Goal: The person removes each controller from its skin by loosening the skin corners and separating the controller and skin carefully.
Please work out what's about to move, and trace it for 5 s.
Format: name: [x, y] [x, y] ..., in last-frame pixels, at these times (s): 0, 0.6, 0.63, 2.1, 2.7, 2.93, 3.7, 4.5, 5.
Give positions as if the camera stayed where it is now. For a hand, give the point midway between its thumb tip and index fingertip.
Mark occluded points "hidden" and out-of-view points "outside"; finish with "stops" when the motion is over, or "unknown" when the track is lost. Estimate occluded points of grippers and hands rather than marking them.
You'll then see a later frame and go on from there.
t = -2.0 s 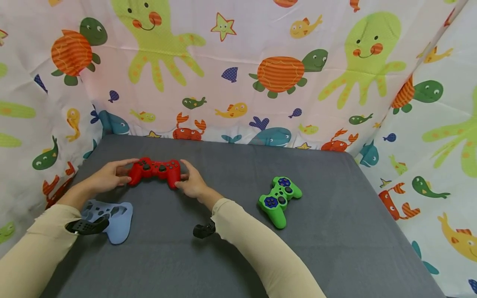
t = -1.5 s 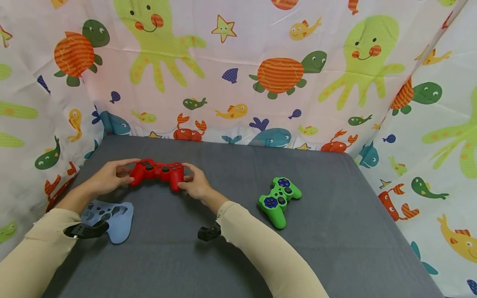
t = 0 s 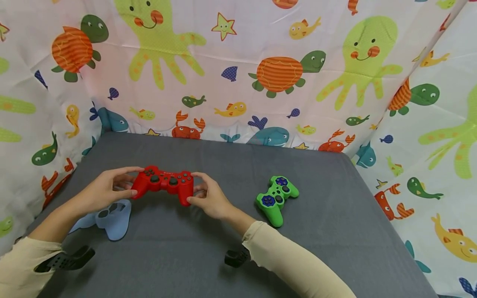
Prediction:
red game controller: [164, 180] [162, 191] [163, 192] [159, 213] [157, 216] [156, 216] [156, 219] [160, 219] [160, 219]
left hand: [145, 180] [142, 192] [142, 193] [140, 215] [138, 218] [137, 219] [136, 221] [134, 206] [144, 193]
right hand: [191, 185] [190, 196] [190, 197] [186, 215] [184, 218] [184, 219] [184, 220] [189, 214] [205, 202]

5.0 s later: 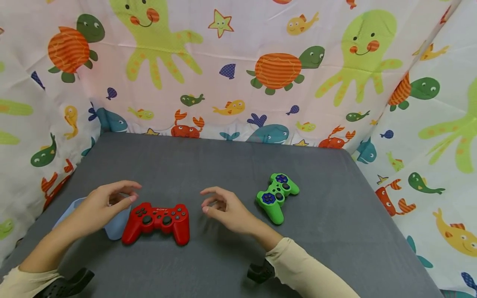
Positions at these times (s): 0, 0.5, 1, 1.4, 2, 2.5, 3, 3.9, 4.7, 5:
green silicone controller skin: [277, 195] [277, 195] [277, 195] [277, 195] [277, 195] [277, 195] [281, 192] [274, 187] [279, 200] [278, 205]
left hand: [144, 193] [166, 182] [196, 182] [221, 181] [250, 185] [261, 190] [267, 197] [257, 183] [272, 199] [271, 200]
right hand: [204, 201] [221, 186] [244, 173] [265, 168] [282, 167] [291, 167] [286, 175] [286, 176] [284, 196] [285, 198]

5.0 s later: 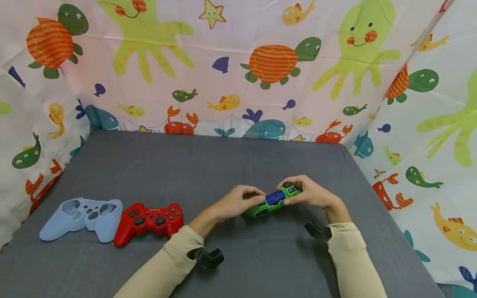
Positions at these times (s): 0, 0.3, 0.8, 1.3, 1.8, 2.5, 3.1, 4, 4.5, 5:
dark blue game controller: [274, 199] [271, 199] [266, 195] [252, 190] [258, 186] [265, 186] [262, 188] [267, 197] stops
green silicone controller skin: [273, 205] [270, 206] [264, 201] [249, 195] [256, 191] [265, 192] [261, 194] [268, 204] [265, 204] [265, 208]
left hand: [267, 198] [262, 202] [258, 196] [250, 190] [251, 189] [250, 188] [256, 182] [257, 186] stops
right hand: [282, 196] [281, 197] [279, 195] [276, 190] [278, 189] [282, 183] [278, 181] [278, 182] [281, 189] [286, 196]

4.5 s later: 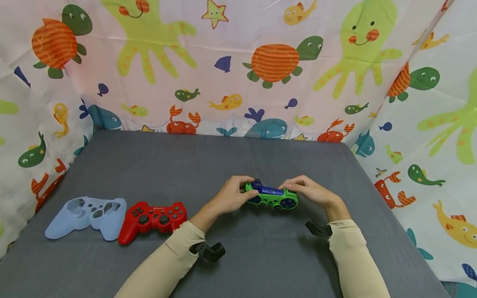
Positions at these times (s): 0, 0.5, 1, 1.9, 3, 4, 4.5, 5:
dark blue game controller: [271, 194] [271, 196] [268, 195] [265, 181] [263, 180] [267, 181] [269, 178] [268, 176]
green silicone controller skin: [271, 199] [271, 203] [269, 202] [266, 187] [264, 186] [267, 187] [269, 183] [268, 180]
left hand: [259, 185] [260, 187] [257, 187] [253, 177] stops
right hand: [283, 188] [289, 194] [291, 191] [289, 180] [288, 177] [290, 179] [289, 174] [287, 176]

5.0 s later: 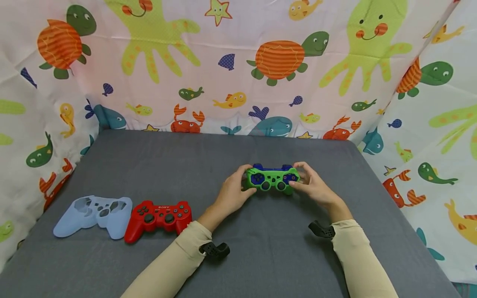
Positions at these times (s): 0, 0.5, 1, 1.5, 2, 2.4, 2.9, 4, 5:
green silicone controller skin: [273, 179] [270, 183] [270, 186] [270, 185] [271, 185] [271, 184] [270, 185] [273, 187] [276, 189]
left hand: [256, 176] [253, 177] [253, 183] [255, 183] [256, 185] [254, 185] [253, 186] [267, 184] [268, 191]
right hand: [292, 175] [289, 179] [286, 185] [286, 184] [288, 185] stops

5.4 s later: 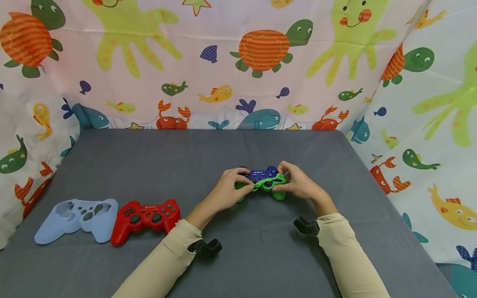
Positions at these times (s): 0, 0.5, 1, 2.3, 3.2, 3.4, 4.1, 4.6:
left hand: [255, 186] [248, 181] [248, 182] [249, 181] [248, 180] [249, 181] [248, 181] [245, 188]
right hand: [277, 181] [270, 178] [268, 175] [276, 188] [272, 177] [272, 181] [276, 181] [276, 186]

